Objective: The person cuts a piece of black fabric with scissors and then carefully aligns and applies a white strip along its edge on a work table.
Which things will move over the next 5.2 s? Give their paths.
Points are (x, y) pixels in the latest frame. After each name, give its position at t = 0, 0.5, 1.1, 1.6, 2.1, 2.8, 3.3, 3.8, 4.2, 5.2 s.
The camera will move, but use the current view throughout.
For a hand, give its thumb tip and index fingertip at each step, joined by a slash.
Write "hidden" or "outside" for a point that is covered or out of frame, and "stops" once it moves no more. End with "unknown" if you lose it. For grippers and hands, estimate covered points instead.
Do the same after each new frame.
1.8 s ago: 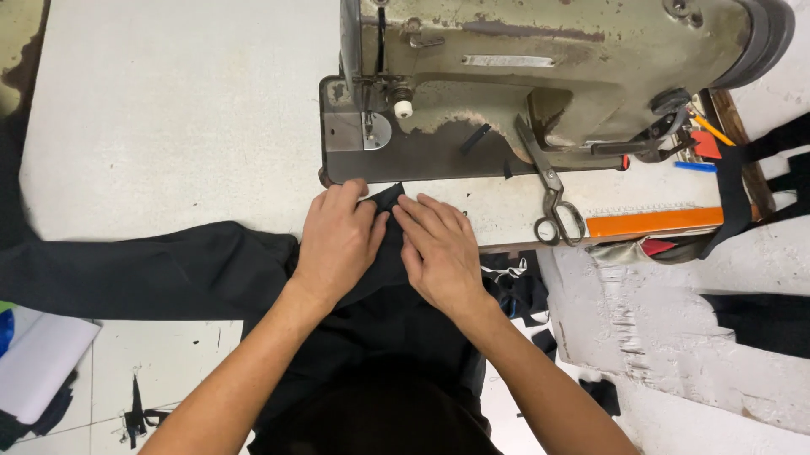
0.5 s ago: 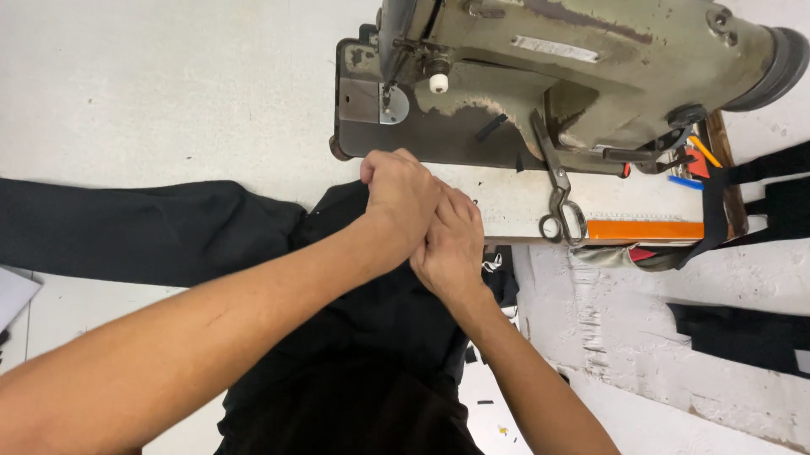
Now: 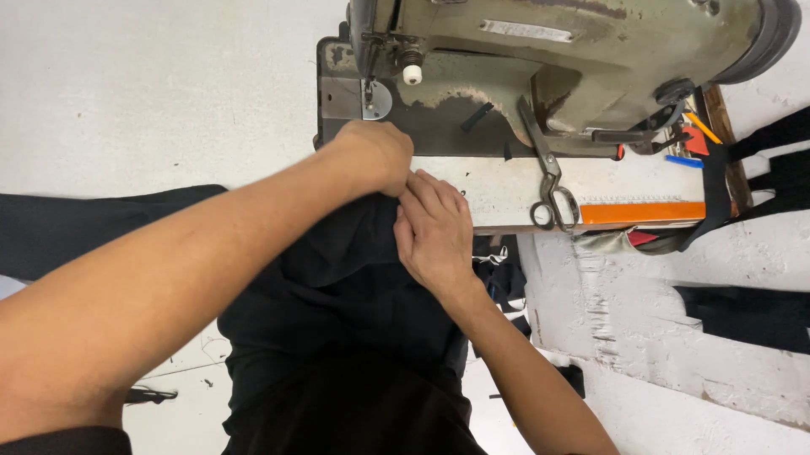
black fabric garment: (297, 259) (318, 270) (277, 251) (300, 241) (213, 191) (229, 214) (174, 102) (178, 116) (168, 126) (159, 155)
metal scissors: (549, 173) (549, 173) (549, 173) (549, 173) (549, 173) (549, 173) (549, 173) (546, 167) (542, 179) (376, 237)
left hand: (401, 185)/(380, 171) (397, 177)/(380, 166) (384, 178)/(374, 181) (277, 183)/(271, 161) (349, 135)/(352, 92) outside (280, 85)/(292, 64) (350, 176)/(325, 114) (344, 182)/(325, 114) (346, 214)/(315, 141)
right hand: (401, 206)/(395, 187) (401, 208)/(395, 186) (397, 208)/(393, 179) (392, 212)/(388, 182) (355, 147)/(358, 114) (376, 263)/(369, 262) (348, 267)/(346, 273) (532, 194)/(551, 169) (532, 226)/(544, 182) (361, 260)/(370, 224)

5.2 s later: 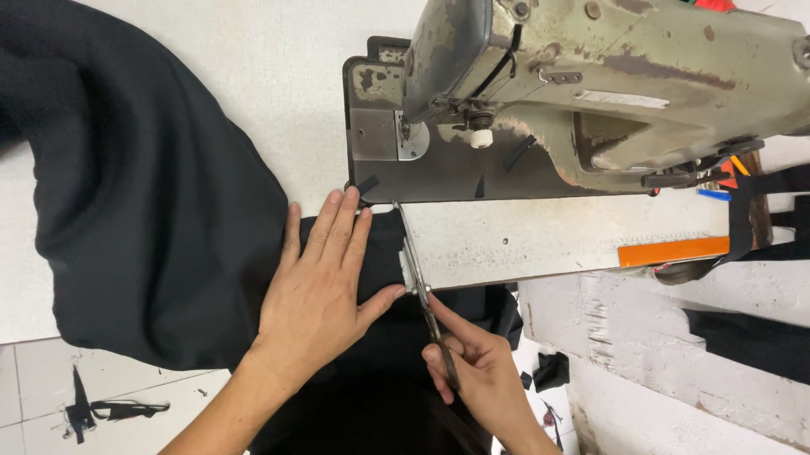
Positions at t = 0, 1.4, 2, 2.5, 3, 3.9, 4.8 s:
black fabric garment: (171, 215) (403, 255) (403, 255) (366, 226) (179, 153) stops
metal scissors: (424, 297) (553, 188) stops
black and white fabric strip: (759, 344) (759, 344) outside outside (397, 270) (362, 272) (386, 275)
right hand: (426, 347)/(425, 292) outside outside outside (465, 427)/(453, 422) (404, 389)/(419, 397) (450, 201)/(438, 177)

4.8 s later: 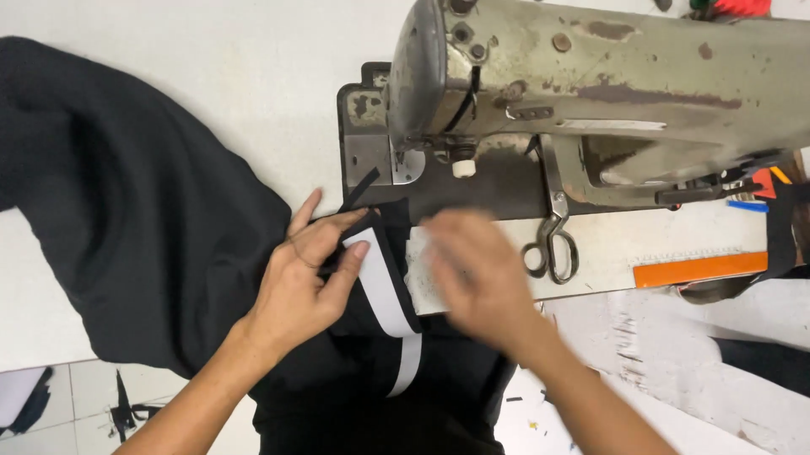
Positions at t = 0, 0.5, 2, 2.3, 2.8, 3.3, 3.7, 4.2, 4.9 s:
black and white fabric strip: (390, 303) (409, 297) (396, 270) (396, 268) (397, 273) stops
left hand: (371, 249)/(369, 234) (401, 230)/(403, 217) (385, 194)/(391, 189) (386, 191)/(389, 184) (387, 193)/(391, 185) (382, 193)/(391, 184) (382, 192)/(392, 186) (383, 194)/(395, 191) (393, 211)/(397, 190)
right hand: (433, 244)/(420, 220) (416, 299)/(413, 260) (393, 270)/(400, 219) (399, 292)/(406, 221) (402, 294)/(410, 222) (400, 292)/(406, 221) (395, 273)/(406, 219) (395, 273)/(404, 219) (394, 252)/(403, 196)

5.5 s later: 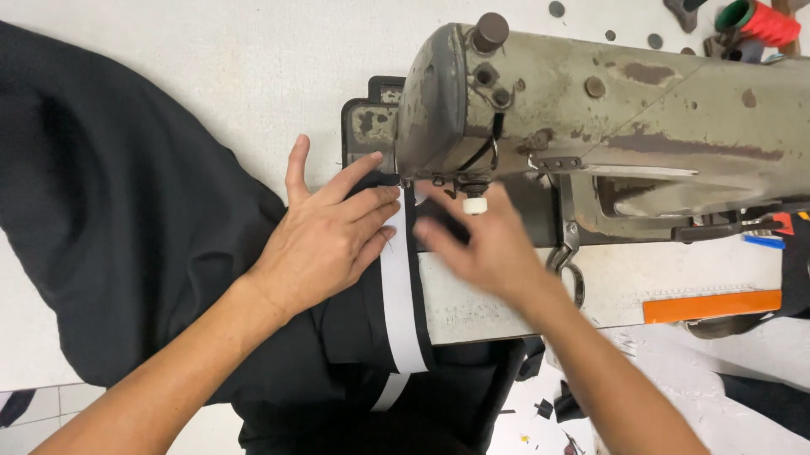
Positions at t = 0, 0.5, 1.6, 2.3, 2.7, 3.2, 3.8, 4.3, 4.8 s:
black fabric garment: (165, 227) (167, 231) (158, 228) (168, 238) (172, 234) (173, 225) (179, 222) (182, 203) (180, 184)
black and white fabric strip: (399, 303) (397, 306) (398, 348) (385, 356) (391, 340) (397, 323) (397, 303) (392, 304) (390, 316)
left hand: (393, 227)/(398, 205) (391, 227)/(394, 207) (347, 291)/(395, 248) (397, 324)/(398, 277) (387, 305)/(392, 285) (345, 280)/(391, 252) (341, 247)/(392, 216) (328, 241)/(390, 208) (335, 267)/(394, 212)
right hand: (416, 231)/(418, 184) (461, 187)/(464, 193) (409, 384)/(415, 397) (407, 337)/(414, 289) (407, 335)/(412, 289) (422, 331)/(403, 275) (402, 296)/(402, 237) unknown

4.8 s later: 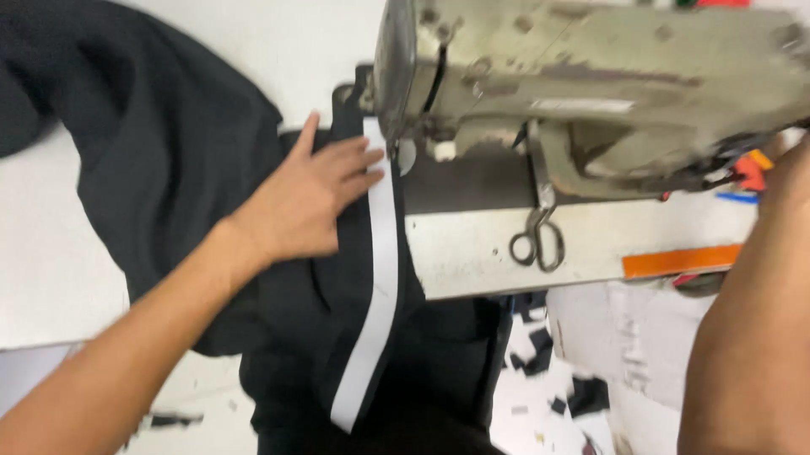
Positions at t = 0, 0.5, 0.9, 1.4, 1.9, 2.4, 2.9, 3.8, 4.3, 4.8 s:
black fabric garment: (196, 171) (225, 215) (202, 194) (225, 215) (255, 210) (227, 239) (203, 200) (219, 207) (218, 207) (214, 183)
black and white fabric strip: (383, 272) (348, 283) (357, 283) (396, 294) (422, 321) (362, 385) (366, 319) (393, 296) (392, 290) (386, 255)
left hand: (332, 230)/(381, 176) (310, 233)/(309, 219) (322, 226)/(342, 197) (242, 372)/(250, 386) (189, 280)/(143, 230) (361, 291)/(403, 243) (368, 273)/(379, 250) (381, 290)/(391, 277) (361, 290)/(387, 280) (388, 239)/(388, 209)
right hand: outside (527, 354)/(498, 284) (433, 359)/(422, 330) (305, 262)/(344, 311) (407, 371)/(423, 402) outside (400, 297)/(401, 262) (407, 310)/(407, 271) (408, 311)/(397, 265) (409, 310)/(393, 259)

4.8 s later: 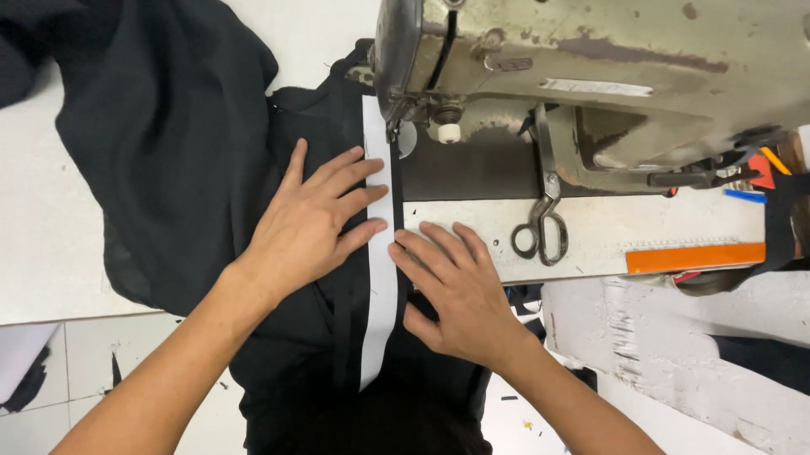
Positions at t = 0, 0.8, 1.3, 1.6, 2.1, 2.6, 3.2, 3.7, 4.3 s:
black fabric garment: (196, 164) (199, 122) (196, 108) (181, 96) (134, 109) (193, 232) (198, 178) (232, 230) (235, 209)
black and white fabric strip: (381, 246) (381, 205) (382, 197) (373, 197) (378, 232) (500, 249) (388, 264) (370, 328) (388, 242)
left hand: (383, 230)/(384, 198) (379, 169)/(380, 137) (377, 149)/(377, 117) (375, 148)/(375, 119) (225, 202)/(162, 238) (314, 243)/(320, 222) (335, 192)/(306, 134) (346, 261)/(396, 226) (400, 269)/(400, 230)
right hand: (404, 305)/(388, 251) (412, 245)/(390, 192) (646, 140)/(624, 124) unknown

